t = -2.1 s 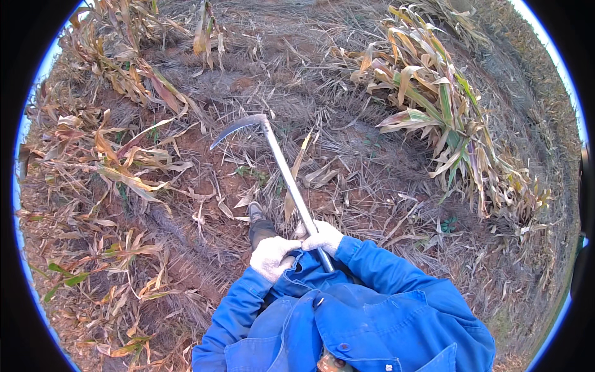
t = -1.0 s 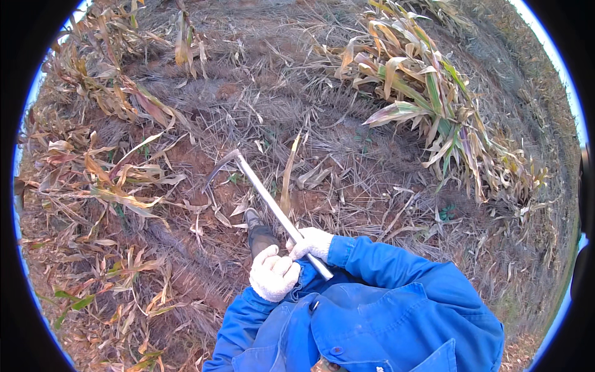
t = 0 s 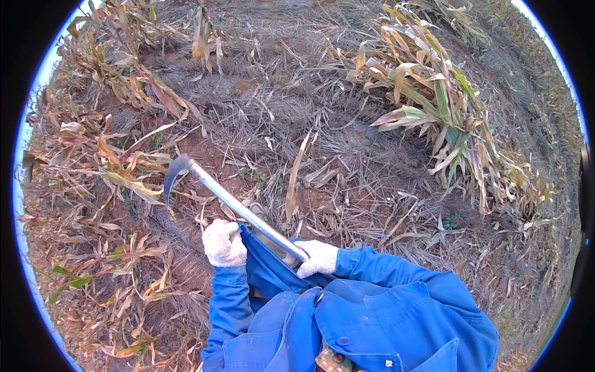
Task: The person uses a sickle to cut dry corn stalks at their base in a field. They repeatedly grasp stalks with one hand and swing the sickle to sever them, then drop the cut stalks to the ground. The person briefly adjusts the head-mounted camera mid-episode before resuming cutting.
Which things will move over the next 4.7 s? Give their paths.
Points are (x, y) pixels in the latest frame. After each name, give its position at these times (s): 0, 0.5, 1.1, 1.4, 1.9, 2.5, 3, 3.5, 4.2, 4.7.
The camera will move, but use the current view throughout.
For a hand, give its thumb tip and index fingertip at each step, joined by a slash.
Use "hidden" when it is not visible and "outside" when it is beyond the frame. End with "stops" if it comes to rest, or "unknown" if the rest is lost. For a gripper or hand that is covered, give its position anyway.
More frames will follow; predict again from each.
sickle with silver metal handle: (232, 203) (224, 211) (223, 215) (246, 199) (258, 204) (256, 195) (277, 197) (289, 205) (292, 219) (352, 208)
left hand: (236, 230)/(235, 227) (225, 245)/(223, 242) (229, 256)/(224, 255) (244, 289)/(238, 287) (306, 277)/(301, 266) (306, 282)/(301, 276) (306, 277)/(302, 270) (300, 272)/(297, 263) (288, 268)/(292, 260) (288, 252)/(289, 247)
right hand: (304, 272)/(292, 257) (295, 277)/(285, 263) (289, 276)/(283, 262) (306, 270)/(300, 255) (315, 275)/(307, 260) (309, 274)/(307, 259) (313, 270)/(307, 255) (308, 266)/(303, 254) (309, 270)/(301, 258) (347, 256)/(344, 245)

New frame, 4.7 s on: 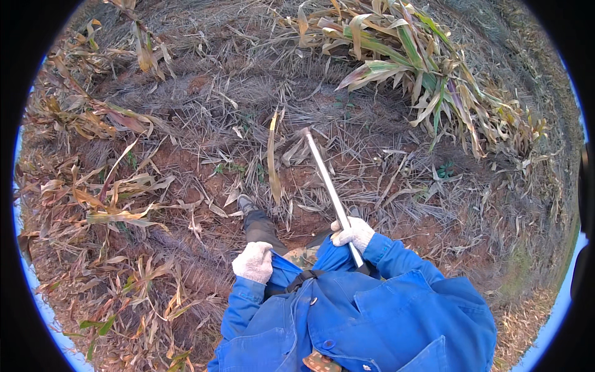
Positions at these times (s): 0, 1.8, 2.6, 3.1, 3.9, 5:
sickle with silver metal handle: (330, 188) (245, 162) (239, 180) (253, 150) (268, 157) (292, 178)
left hand: (272, 251)/(271, 246) (305, 286)/(302, 271) (305, 295)/(315, 283) (312, 283)/(313, 262) (319, 282)/(307, 281) (315, 289)/(303, 284)
right hand: (334, 241)/(330, 228) (323, 244)/(319, 223) (306, 247)/(301, 228) (314, 242)/(310, 220) (317, 256)/(308, 232) (317, 261)/(314, 239)

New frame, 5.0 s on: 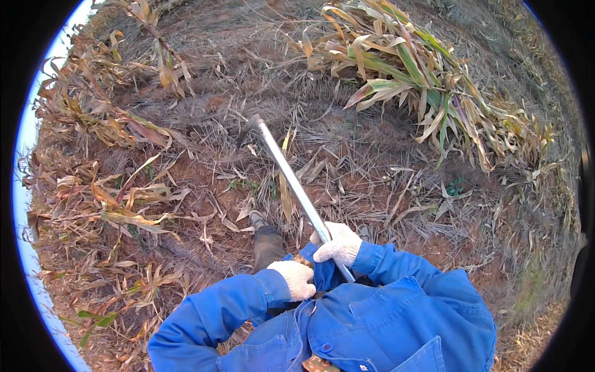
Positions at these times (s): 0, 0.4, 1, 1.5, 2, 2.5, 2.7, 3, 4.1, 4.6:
sickle with silver metal handle: (294, 182) (291, 180) (275, 177) (215, 162) (194, 154) (197, 137) (205, 135) (233, 124) (167, 190) (166, 185)
left hand: (312, 289)/(302, 285) (313, 288)/(307, 286) (294, 283)/(294, 281) (211, 268)/(220, 268) (193, 258)/(200, 259) (212, 256)/(214, 254) (211, 249)/(215, 248) (208, 249)/(201, 246) (199, 238)/(196, 230) (202, 249)/(201, 236)
right hand: (315, 260)/(314, 241) (317, 258)/(314, 241) (298, 245)/(300, 231) (217, 232)/(227, 219) (205, 225)/(214, 208) (211, 206)/(219, 191) (218, 204)/(226, 189) (238, 213)/(245, 196) (222, 250)/(214, 235) (219, 251)/(213, 237)

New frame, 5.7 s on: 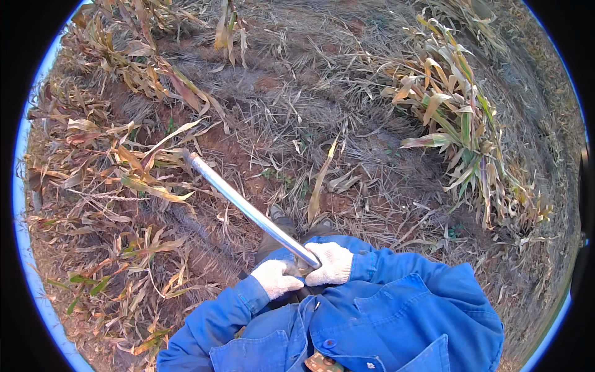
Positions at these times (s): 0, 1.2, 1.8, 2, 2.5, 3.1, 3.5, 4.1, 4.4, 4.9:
sickle with silver metal handle: (238, 200) (261, 214) (266, 206) (264, 209) (243, 219) (281, 187) (252, 219) (247, 168) (242, 135) (163, 235)
left hand: (301, 285)/(298, 279) (296, 292)/(302, 287) (303, 279)/(305, 274) (300, 283)/(303, 279) (297, 294)/(300, 289) (291, 288)/(293, 275) (249, 337)/(260, 338) (245, 317)/(267, 301) (207, 224)/(246, 204) (152, 223)/(163, 222)
right hand: (306, 282)/(304, 264) (313, 291)/(301, 273) (313, 282)/(306, 266) (313, 283)/(304, 267) (304, 292)/(299, 271) (328, 277)/(320, 256) (331, 282)/(322, 264) (327, 278)/(318, 254) (279, 260)/(282, 232) (259, 274)/(253, 251)

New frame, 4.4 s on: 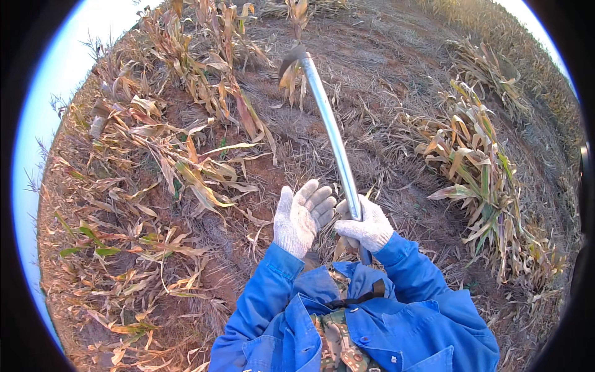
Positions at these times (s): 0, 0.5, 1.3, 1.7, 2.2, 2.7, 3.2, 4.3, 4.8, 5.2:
sickle with silver metal handle: (332, 130) (244, 185) (326, 179) (348, 182) (330, 161) (357, 165) (349, 167) (418, 104) (423, 114) (409, 96)
left hand: (283, 190)/(315, 186) (239, 172)/(249, 174) (353, 193)/(361, 200) (375, 190)/(382, 197) (371, 176)/(381, 183) (391, 180)/(398, 192) (383, 179)/(392, 193) (388, 219)/(388, 206) (390, 219)/(396, 214) (394, 215)/(399, 215)
right hand: (336, 228)/(340, 211) (312, 244)/(309, 228) (353, 254)/(347, 261) (356, 246)/(354, 250) (319, 248)/(321, 247) (355, 243)/(356, 243) (306, 247)/(306, 238) (425, 119)/(419, 115) (441, 129)/(432, 127) (438, 146)/(427, 152)

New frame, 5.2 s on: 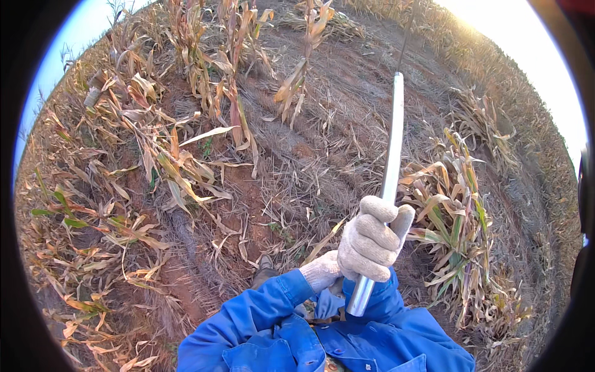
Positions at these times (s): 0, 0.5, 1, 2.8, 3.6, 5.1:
sickle with silver metal handle: (394, 153) (372, 141) (533, 171) (364, 202) (323, 175) (352, 117)
left hand: (357, 256)/(363, 256) (353, 265)/(360, 251) (374, 283)/(393, 264) (314, 262)/(317, 260) (239, 188)/(239, 197) (295, 104)/(298, 106)
right hand: (412, 206)/(397, 214) (406, 216)/(395, 237) (500, 263)/(472, 300) (355, 202)/(351, 205) (316, 203)/(318, 206) (344, 127)/(345, 130)

